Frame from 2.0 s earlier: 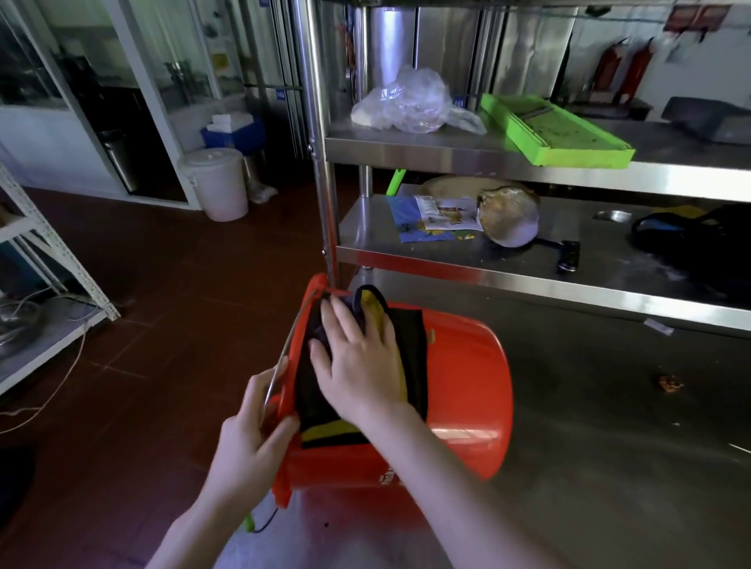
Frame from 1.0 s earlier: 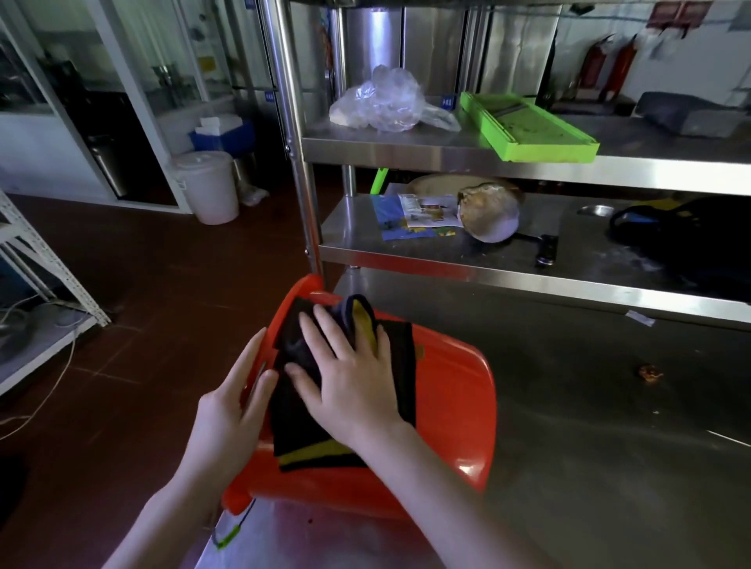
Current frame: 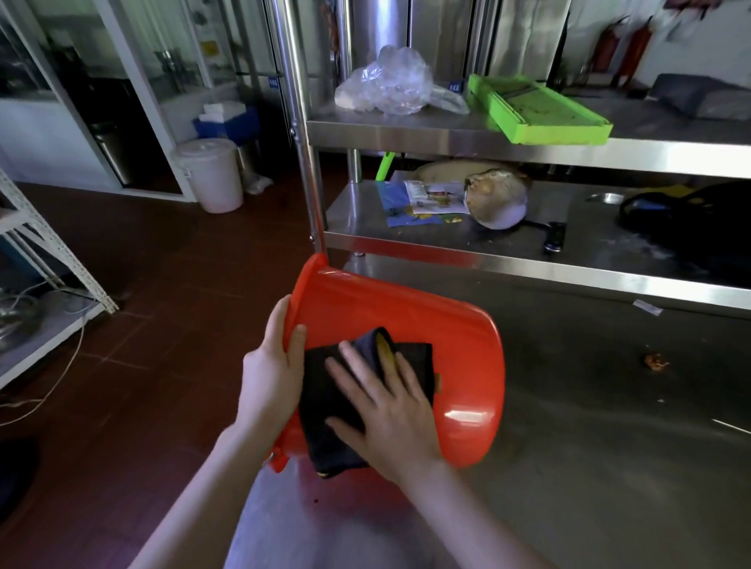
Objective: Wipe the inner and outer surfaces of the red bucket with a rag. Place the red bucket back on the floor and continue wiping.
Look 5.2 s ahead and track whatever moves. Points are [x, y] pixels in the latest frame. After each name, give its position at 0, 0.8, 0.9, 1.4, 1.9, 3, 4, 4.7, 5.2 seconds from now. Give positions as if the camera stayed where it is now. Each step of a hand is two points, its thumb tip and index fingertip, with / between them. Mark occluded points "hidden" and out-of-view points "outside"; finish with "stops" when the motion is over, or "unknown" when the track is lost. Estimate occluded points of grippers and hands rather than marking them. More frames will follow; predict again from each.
red plastic bucket: [390, 366] [379, 380] [379, 385] [388, 375] [386, 369] [274, 361] [122, 363] [62, 392] [83, 440]
dark gray and yellow rag: [364, 399] [420, 365] [464, 361] [377, 375] [429, 354] [430, 452] stops
left hand: [299, 321]/[286, 292] [279, 350]/[280, 319] [275, 364]/[278, 330] [292, 321]/[289, 294] [307, 305]/[301, 285] [271, 399]/[296, 363] [37, 425]/[28, 399] [3, 467]/[0, 444] [37, 504]/[33, 492]
right hand: [333, 414]/[336, 358] [397, 317]/[406, 296] [444, 308]/[449, 310] [335, 393]/[340, 328] [393, 317]/[416, 287] [368, 340]/[379, 308] [247, 337]/[270, 283] [170, 379]/[209, 344] [155, 457]/[185, 430]

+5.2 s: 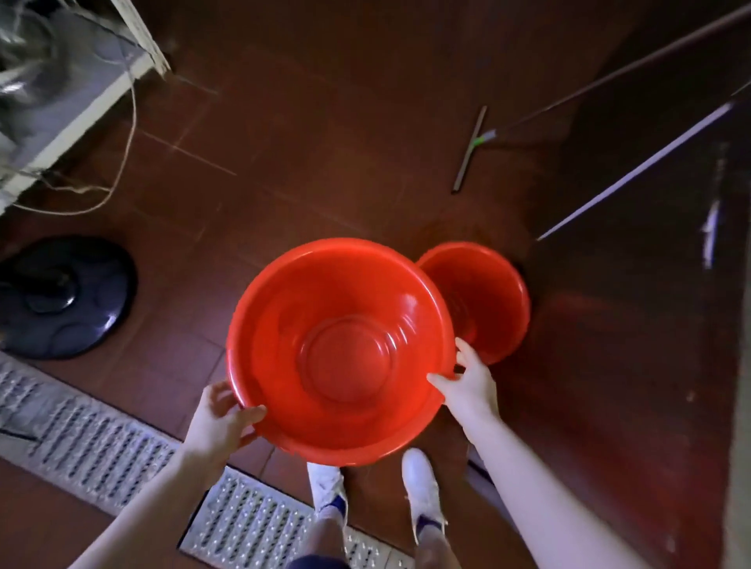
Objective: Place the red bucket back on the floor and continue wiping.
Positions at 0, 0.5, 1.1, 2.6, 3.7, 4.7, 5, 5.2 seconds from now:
red plastic bucket: [341, 351] [320, 314] [333, 288] [553, 423] stops
red plastic bucket: [475, 303] [475, 303] [475, 303] [476, 280] outside outside outside outside
left hand: [265, 411]/[244, 385] [278, 374]/[258, 360] [289, 339]/[266, 324] [423, 306]/[414, 289] unknown
right hand: [427, 378]/[452, 337] [381, 334]/[395, 307] [390, 320]/[397, 298] [536, 332]/[557, 327] unknown

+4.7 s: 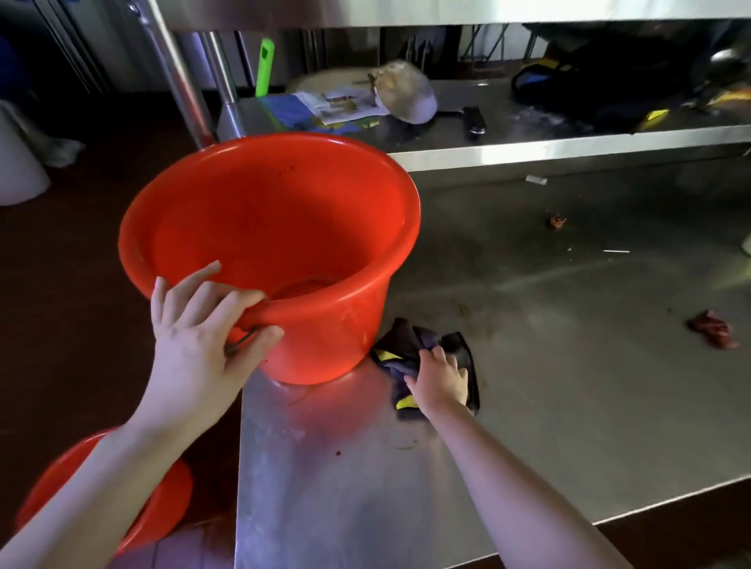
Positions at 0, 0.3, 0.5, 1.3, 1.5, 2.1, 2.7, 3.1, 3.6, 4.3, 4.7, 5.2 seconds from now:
red plastic bucket: [279, 252] [287, 254] [335, 253] [419, 242] [415, 245] [392, 242] [386, 242] [400, 258] [397, 252] [397, 252] [398, 263] [386, 270]
dark gray and yellow rag: [425, 370] [451, 381] [500, 332] [515, 297] [520, 273] [476, 315] [481, 295] [526, 248] [512, 302] [501, 291] [516, 266] [519, 258]
left hand: [281, 324]/[259, 300] [298, 325]/[285, 298] [354, 328]/[343, 300] [418, 276]/[417, 296] [422, 269]/[405, 304] [338, 264]/[337, 304] [388, 274]/[384, 310] [360, 267]/[346, 311] [332, 285]/[319, 316] [375, 277]/[363, 320] [372, 286]/[369, 317] [347, 279]/[342, 330]
right hand: [407, 371]/[422, 353] [459, 348]/[465, 358] [538, 276]/[531, 301] [451, 264]/[462, 284] [490, 246]/[496, 267] [385, 288]/[407, 308] [447, 259]/[453, 284] [521, 217]/[520, 237] [460, 280]/[474, 300] [468, 266]/[477, 288] [515, 234]/[525, 264] [503, 229]/[507, 253]

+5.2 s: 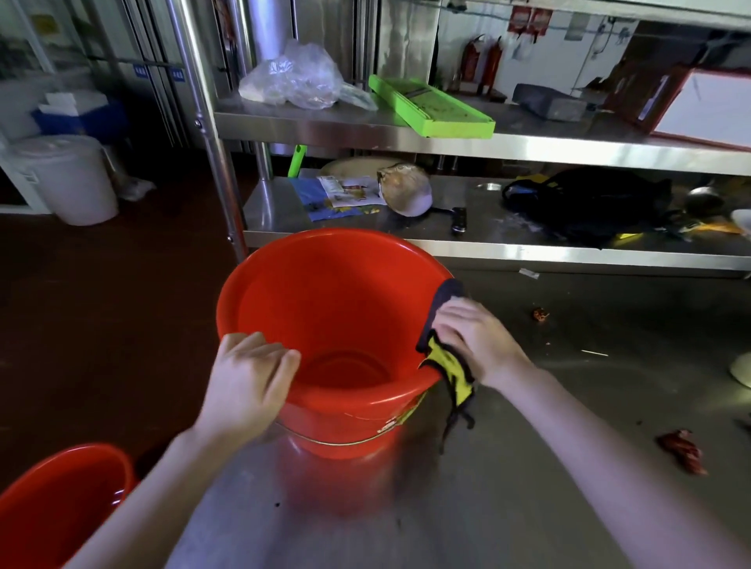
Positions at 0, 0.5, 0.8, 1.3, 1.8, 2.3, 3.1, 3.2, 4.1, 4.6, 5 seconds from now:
red plastic bucket: [339, 338] [324, 330] [327, 332] [315, 338] [300, 333] [309, 339] [308, 332] [300, 334] [291, 338] [288, 363] [296, 380]
dark gray and yellow rag: [449, 346] [396, 381] [426, 336] [423, 342] [384, 402] [398, 376] [368, 409] [380, 399] [332, 432] [340, 471] [343, 515]
left hand: [291, 341]/[278, 382] [291, 351]/[285, 393] [270, 338]/[256, 373] [268, 343]/[251, 386] [285, 356]/[281, 398] [296, 366]/[290, 398] [251, 350]/[233, 397] [243, 353]/[226, 401] [192, 368]/[177, 307] [173, 415]/[151, 359] [162, 460]/[130, 406]
right hand: [433, 320]/[442, 340] [360, 354]/[370, 375] [417, 311]/[421, 335] [406, 318]/[417, 338] [319, 367]/[332, 391] [379, 343]/[385, 365] [307, 378]/[323, 403] [323, 370]/[339, 393] [245, 446]/[267, 433] [273, 471]/[314, 490] [241, 526]/[280, 517]

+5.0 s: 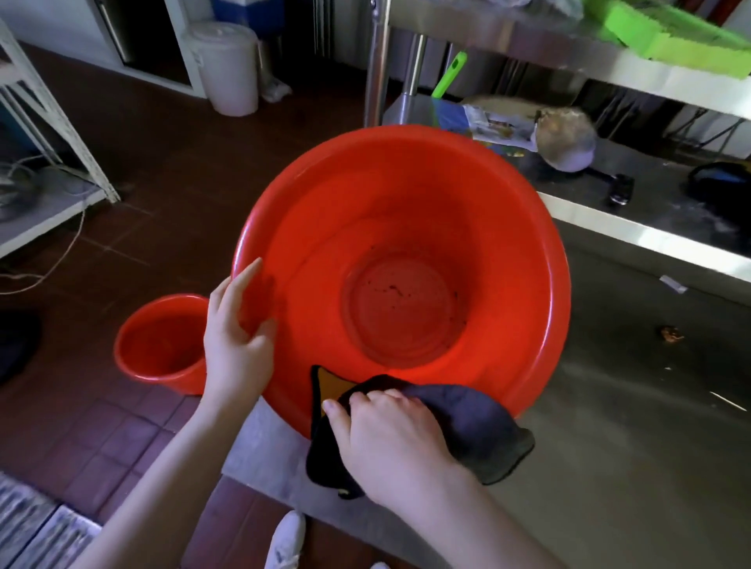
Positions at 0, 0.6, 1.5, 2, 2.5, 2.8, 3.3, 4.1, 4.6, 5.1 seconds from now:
red plastic bucket: [401, 293] [420, 286] [416, 257] [413, 260] [409, 262] [412, 257] [467, 286] [453, 271] [448, 270] [451, 264]
dark gray and yellow rag: [411, 432] [435, 394] [402, 328] [390, 329] [369, 361] [404, 354] [429, 373] [421, 325] [446, 321] [413, 367]
left hand: [268, 318]/[258, 260] [324, 331]/[310, 296] [331, 333]/[305, 293] [330, 336]/[303, 295] [318, 325]/[297, 287] [307, 301]/[301, 253] [372, 341]/[359, 292] [369, 342]/[349, 296] [345, 303]/[346, 260] [364, 348]/[350, 307]
right hand: [323, 398]/[351, 407] [394, 386]/[415, 357] [387, 297]/[406, 278] [381, 297]/[398, 280] [351, 335]/[364, 303] [378, 331]/[390, 302] [403, 342]/[418, 320] [414, 290]/[429, 277] [427, 291]/[439, 275] [383, 343]/[395, 320]

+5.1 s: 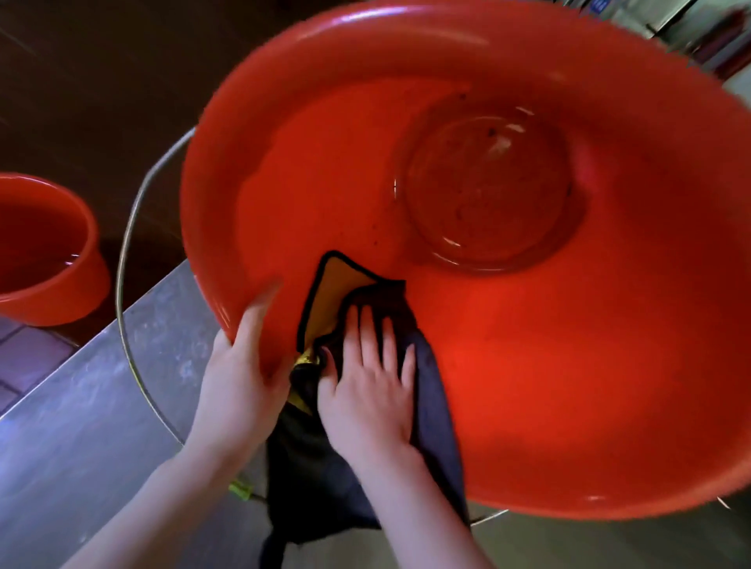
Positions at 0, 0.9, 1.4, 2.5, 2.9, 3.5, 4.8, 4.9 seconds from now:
red plastic bucket: [475, 252] [459, 246] [518, 298] [482, 264] [504, 261] [519, 265] [457, 231] [463, 237]
dark gray and yellow rag: [364, 405] [385, 300] [462, 356] [387, 348] [406, 313] [449, 353] [360, 345] [385, 322]
left hand: [287, 356]/[278, 282] [297, 355]/[279, 283] [319, 349]/[323, 280] [308, 357]/[302, 288] [289, 298]/[289, 214] [294, 348]/[319, 239] [284, 346]/[281, 292] [292, 347]/[282, 301]
right hand: [323, 356]/[350, 315] [377, 245]/[399, 228] [444, 303]/[467, 286] [371, 290]/[398, 258] [397, 267]/[416, 243] [418, 297]/[431, 271] [337, 292]/[363, 259] [368, 265]/[390, 245]

